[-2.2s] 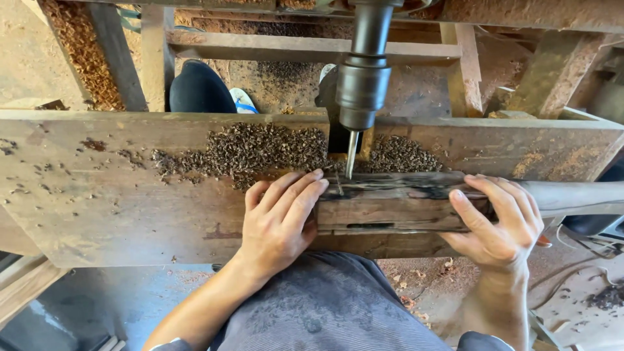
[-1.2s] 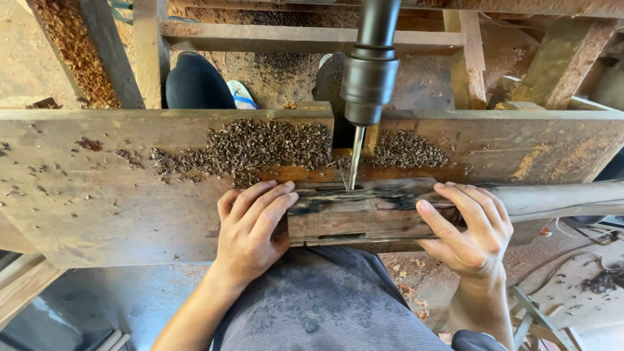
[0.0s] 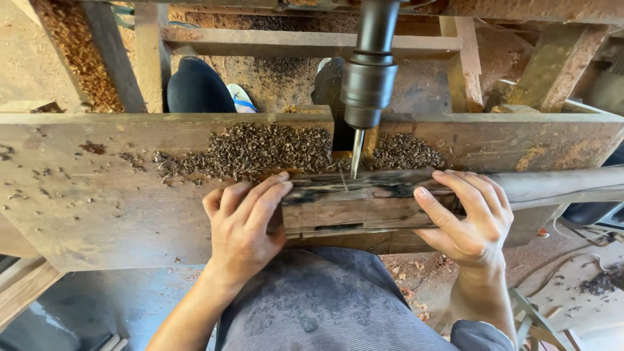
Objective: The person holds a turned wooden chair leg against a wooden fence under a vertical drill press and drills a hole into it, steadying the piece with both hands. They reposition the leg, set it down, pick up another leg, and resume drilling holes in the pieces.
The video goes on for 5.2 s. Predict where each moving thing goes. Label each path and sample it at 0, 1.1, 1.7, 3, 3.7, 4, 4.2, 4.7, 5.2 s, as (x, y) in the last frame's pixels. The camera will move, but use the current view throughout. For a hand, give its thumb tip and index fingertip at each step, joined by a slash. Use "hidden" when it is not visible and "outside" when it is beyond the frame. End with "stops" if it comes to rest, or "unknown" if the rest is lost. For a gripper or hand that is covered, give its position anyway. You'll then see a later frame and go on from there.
turned wooden chair leg with slots: (466, 195) (501, 195) (463, 202) (461, 221) (457, 218) (469, 215) (474, 215) (482, 216) (486, 223)
left hand: (275, 217)/(287, 181) (309, 215)/(323, 178) (277, 225)/(291, 192) (308, 264)/(315, 245) (314, 270)/(340, 231) (320, 271)/(345, 225) (320, 272)/(345, 222) (327, 263)/(348, 227) (326, 258)/(339, 229)
right hand: (420, 220)/(420, 191) (448, 216)/(460, 185) (418, 234)/(422, 201) (402, 232)/(428, 237) (339, 278)/(394, 243) (370, 287)/(415, 267) (420, 277)/(463, 265) (437, 254)/(473, 248) (440, 237)/(472, 217)

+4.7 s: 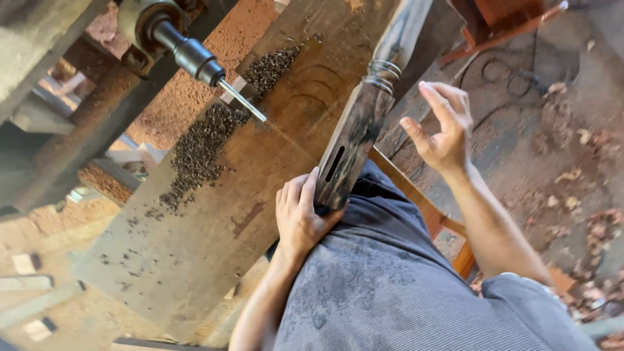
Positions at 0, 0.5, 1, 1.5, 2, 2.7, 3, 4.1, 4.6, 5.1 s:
turned wooden chair leg with slots: (386, 66) (372, 73) (369, 65) (351, 82) (307, 165) (252, 303) (219, 327) outside outside outside
left hand: (345, 207)/(316, 168) (332, 202)/(302, 173) (319, 196)/(289, 167) (307, 204)/(278, 175) (288, 255)/(255, 225) (190, 336)/(158, 337) (185, 339)/outside (255, 333)/(258, 319) (255, 337)/(248, 324) outside
right hand: (400, 121)/(421, 88) (392, 110)/(405, 73) (373, 143)/(379, 98) (352, 153)/(352, 100) (360, 141)/(368, 92) (373, 201)/(352, 186) (338, 215)/(318, 200) (277, 343)/(230, 328) (278, 344)/(240, 327) (265, 283)/(235, 274)

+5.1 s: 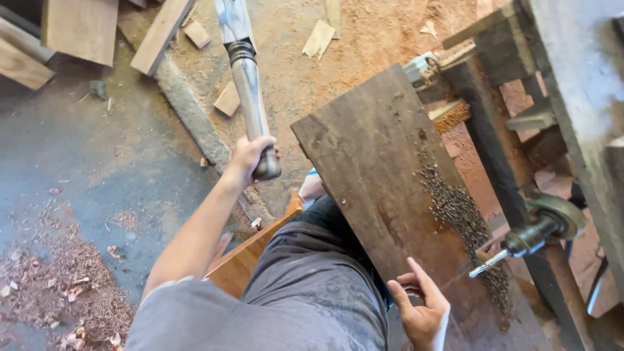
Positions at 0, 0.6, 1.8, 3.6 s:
turned wooden chair leg with slots: (243, 60) (235, 102) (273, 112) (273, 112)
left hand: (271, 138)/(272, 140) (253, 157)/(250, 165) (273, 187)/(266, 187) (263, 144)/(260, 144)
right hand: (390, 284)/(407, 260) (364, 305)/(368, 280) (589, 306)/outside unknown

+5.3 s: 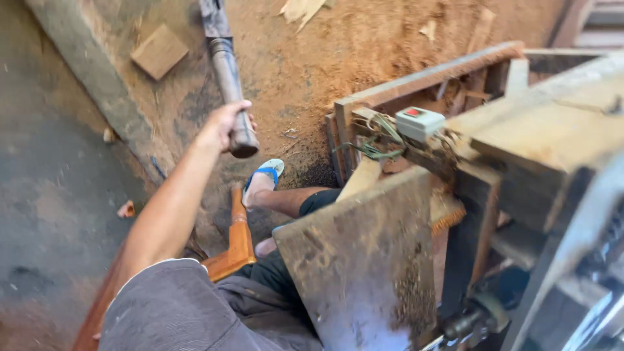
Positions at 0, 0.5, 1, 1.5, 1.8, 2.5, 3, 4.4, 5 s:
turned wooden chair leg with slots: (221, 51) outside outside outside outside outside outside outside outside
left hand: (239, 98)/(244, 109) outside/(447, 333) outside outside outside outside outside outside outside

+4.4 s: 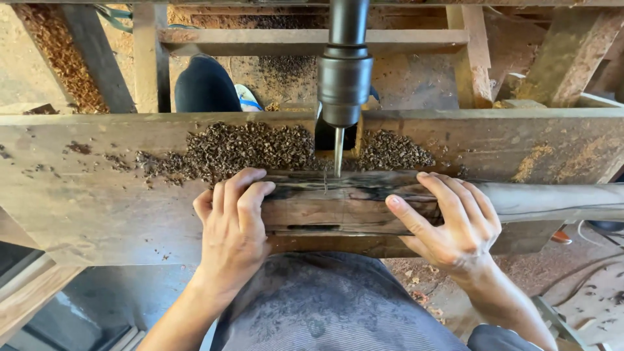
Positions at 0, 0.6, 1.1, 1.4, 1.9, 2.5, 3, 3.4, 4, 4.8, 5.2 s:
turned wooden chair leg with slots: (453, 203) (436, 239) (454, 299) (453, 330) (332, 305) (26, 253) (98, 151) (83, 138) hidden hidden hidden
turned wooden chair leg with dark streaks: outside outside outside outside outside outside outside outside outside (452, 344) (443, 318)
left hand: (256, 215)/(264, 181) (285, 234)/(288, 212) (305, 273)/(301, 263) (310, 276)/(302, 267) (242, 293)/(226, 289) (81, 249)/(96, 241) (158, 171)/(157, 169) (156, 179)/(146, 182) outside (251, 272)/(254, 298) (276, 277)/(261, 293)
right hand: (406, 226)/(389, 196) (412, 248)/(402, 219) (403, 260)/(417, 276) (431, 271)/(494, 286) (390, 274)/(394, 265) outside (402, 160)/(432, 129) unknown

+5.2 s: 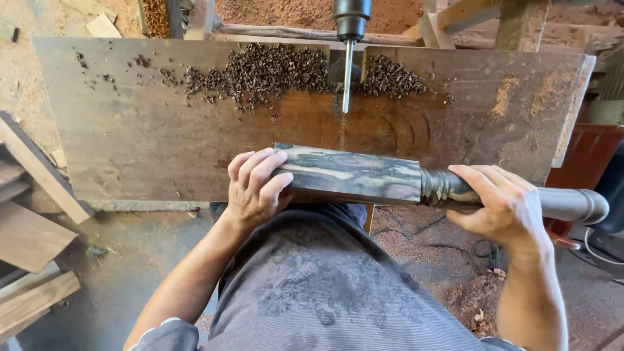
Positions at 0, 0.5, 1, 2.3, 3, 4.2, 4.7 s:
turned wooden chair leg with dark streaks: (439, 187) (432, 182) (423, 167) (407, 119) stops
left hand: (297, 182)/(286, 175) (294, 187)/(289, 185) (292, 186)/(297, 155) (284, 158)/(295, 125) stops
right hand: (452, 203)/(455, 166) (450, 197)/(451, 160) (390, 205)/(409, 159) (373, 163)/(371, 133) (370, 162)/(370, 132) (375, 162)/(370, 130) (377, 161)/(371, 128)

